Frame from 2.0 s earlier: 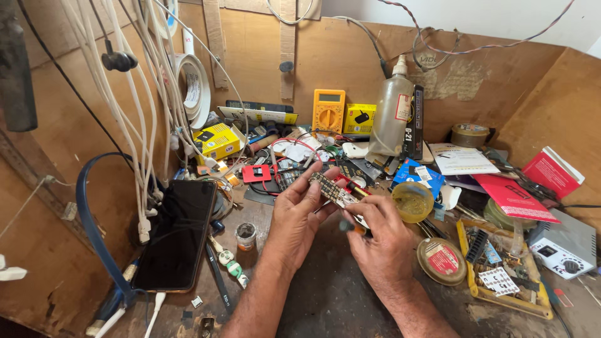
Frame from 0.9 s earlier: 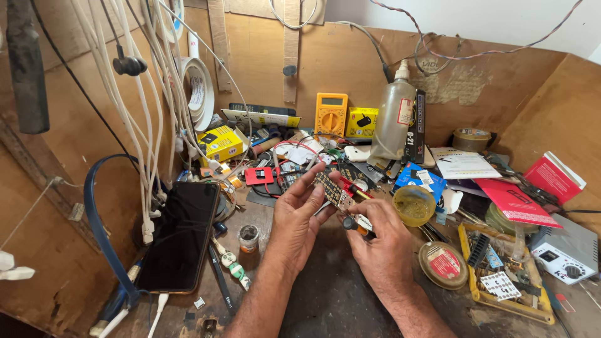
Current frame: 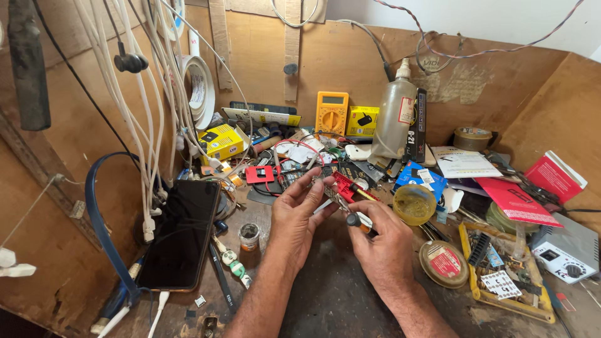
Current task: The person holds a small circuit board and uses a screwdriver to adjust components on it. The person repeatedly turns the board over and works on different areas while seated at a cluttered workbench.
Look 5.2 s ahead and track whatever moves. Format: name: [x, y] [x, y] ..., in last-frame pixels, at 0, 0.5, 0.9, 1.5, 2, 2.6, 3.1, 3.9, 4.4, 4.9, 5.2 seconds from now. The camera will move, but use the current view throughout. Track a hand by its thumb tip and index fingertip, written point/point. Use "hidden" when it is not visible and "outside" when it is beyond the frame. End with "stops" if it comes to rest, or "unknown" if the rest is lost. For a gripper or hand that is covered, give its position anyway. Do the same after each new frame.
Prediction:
small phone circuit board: [336, 194] [339, 193] [339, 196] [339, 209] [327, 200] [343, 204] [349, 207] stops
black and gold screwdriver: [353, 221] [371, 213] [390, 208] [396, 209] [404, 208] [400, 208] stops
left hand: [317, 184]/[319, 170] [327, 192]/[321, 171] [329, 195]/[322, 173] [336, 202]/[331, 193] [321, 196]/[318, 186] [340, 211]/[341, 198] [339, 210]/[342, 200] [343, 214]/[348, 208] stops
right hand: [351, 220]/[354, 205] [352, 210]/[357, 203] [359, 206]/[360, 203] [361, 204]/[362, 203] [378, 196]/[371, 203] [366, 201]/[371, 203] [364, 200]/[369, 193] [358, 204]/[370, 183] [359, 203]/[368, 184] stops

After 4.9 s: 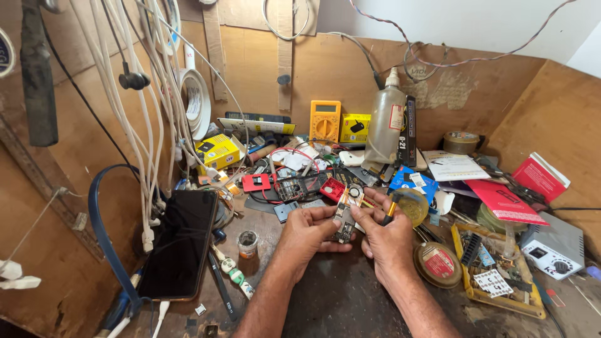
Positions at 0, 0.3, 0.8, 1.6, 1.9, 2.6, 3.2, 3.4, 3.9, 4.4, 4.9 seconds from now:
small phone circuit board: [347, 213] [347, 214] [348, 213] [349, 211] [350, 211] [351, 211] [337, 218] [327, 205] stops
black and gold screwdriver: [391, 211] [391, 211] [391, 211] [392, 211] [394, 211] [395, 211] [383, 210] [375, 212] [361, 216] stops
left hand: [339, 221]/[346, 211] [340, 221]/[347, 213] [340, 221]/[346, 208] [339, 221]/[345, 207] [339, 221]/[343, 206] [341, 212]/[345, 208] [328, 205]/[327, 204] [316, 198]/[311, 198] [313, 198]/[307, 195] [315, 200]/[309, 195] [316, 200]/[306, 190]
right hand: [355, 208]/[363, 191] [355, 208]/[362, 193] [356, 208]/[364, 191] [357, 207]/[365, 191] [357, 207]/[367, 190] [359, 205]/[366, 190] [349, 208]/[350, 196] [338, 214]/[348, 198] [334, 224]/[347, 193] [337, 222]/[350, 190] [341, 219]/[353, 186]

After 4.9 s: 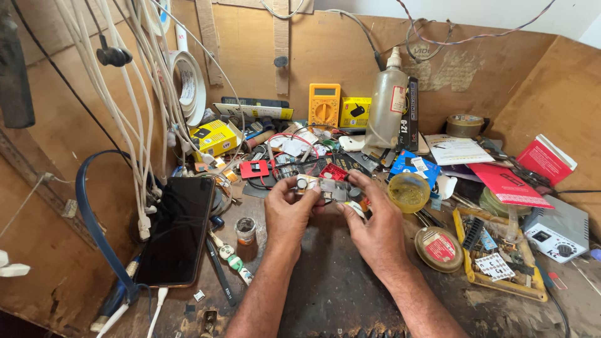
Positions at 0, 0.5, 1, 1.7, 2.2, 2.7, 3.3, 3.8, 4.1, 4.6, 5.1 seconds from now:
small phone circuit board: [325, 189] [323, 197] [323, 200] [330, 196] [331, 196] [331, 196] [330, 197] [331, 196] [330, 196] [334, 197] [339, 207]
black and gold screwdriver: [361, 202] [363, 194] [363, 191] [370, 193] [372, 194] [371, 194] [371, 194] [371, 194] [372, 193] [373, 193] [378, 192]
left hand: [316, 187]/[306, 178] [317, 198]/[310, 184] [323, 209]/[312, 187] [324, 204]/[316, 181] [325, 205]/[317, 180] [323, 205]/[315, 181] [323, 204]/[316, 182] [325, 204]/[318, 182] [325, 204]/[317, 183] [313, 179]/[319, 185] [333, 201]/[329, 192]
right hand: [341, 206]/[353, 172] [353, 201]/[364, 182] [356, 198]/[366, 186] [352, 195]/[355, 185] [354, 196]/[357, 187] [353, 195]/[356, 185] [353, 195]/[356, 185] [354, 194]/[358, 187] [354, 194]/[357, 185] [356, 194]/[360, 186] [360, 191]/[364, 182]

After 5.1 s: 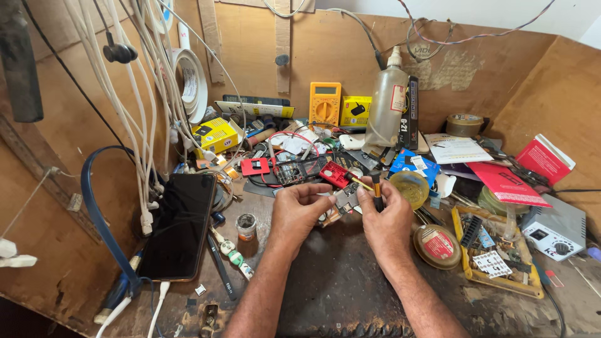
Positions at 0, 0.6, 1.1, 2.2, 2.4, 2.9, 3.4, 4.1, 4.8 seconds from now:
small phone circuit board: [339, 205] [333, 199] [331, 199] [329, 197] [328, 197] [329, 197] [326, 197] [325, 196] [318, 192]
left hand: [333, 199]/[329, 190] [327, 195]/[324, 190] [324, 194]/[320, 188] [322, 194]/[316, 186] [323, 194]/[316, 186] [324, 195]/[317, 187] [319, 193]/[314, 181] [318, 193]/[315, 182] [315, 188]/[325, 176]

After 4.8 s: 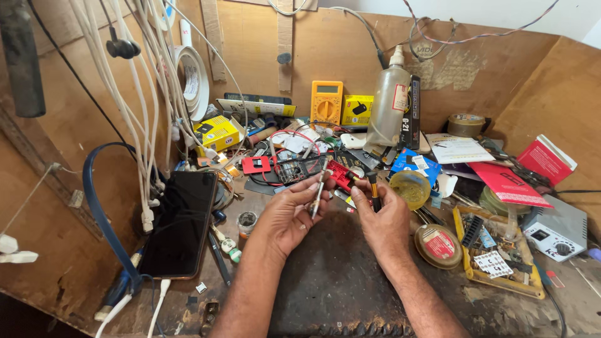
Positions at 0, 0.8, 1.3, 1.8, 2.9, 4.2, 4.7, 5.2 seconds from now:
small phone circuit board: [319, 191] [316, 185] [328, 195] [341, 206] [339, 185] [332, 182] [332, 183] [329, 187]
black and gold screwdriver: [375, 192] [374, 191] [375, 191] [374, 191] [390, 188] [381, 189] stops
left hand: [316, 187]/[326, 175] [314, 187]/[328, 177] [325, 191]/[335, 178] [338, 201]/[344, 185] [317, 178]/[316, 169] [316, 175]/[318, 179] [315, 175]/[319, 178] [312, 178]/[313, 168]
right hand: [354, 190]/[359, 184] [354, 191]/[359, 185] [354, 191]/[358, 187] [358, 193]/[361, 184] [365, 186]/[362, 181] [361, 179]/[353, 185] [361, 179]/[351, 185] [348, 192]/[348, 182]

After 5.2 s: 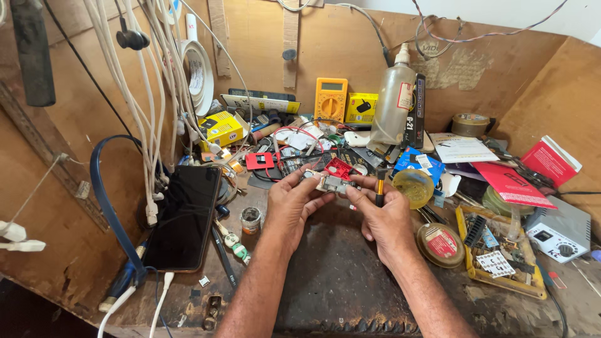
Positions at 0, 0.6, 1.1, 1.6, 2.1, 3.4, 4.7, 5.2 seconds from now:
left hand: [315, 175]/[316, 165] [322, 188]/[314, 165] [324, 184]/[318, 169] [323, 189]/[317, 167] [323, 187]/[319, 167] [323, 185]/[318, 167] [321, 184]/[315, 163] [319, 176]/[319, 171]
right hand: [350, 189]/[350, 179] [346, 198]/[351, 179] [345, 198]/[350, 179] [347, 197]/[352, 179] [347, 197]/[352, 179] [356, 188]/[353, 186] [353, 191]/[352, 188] [345, 196]/[346, 191]

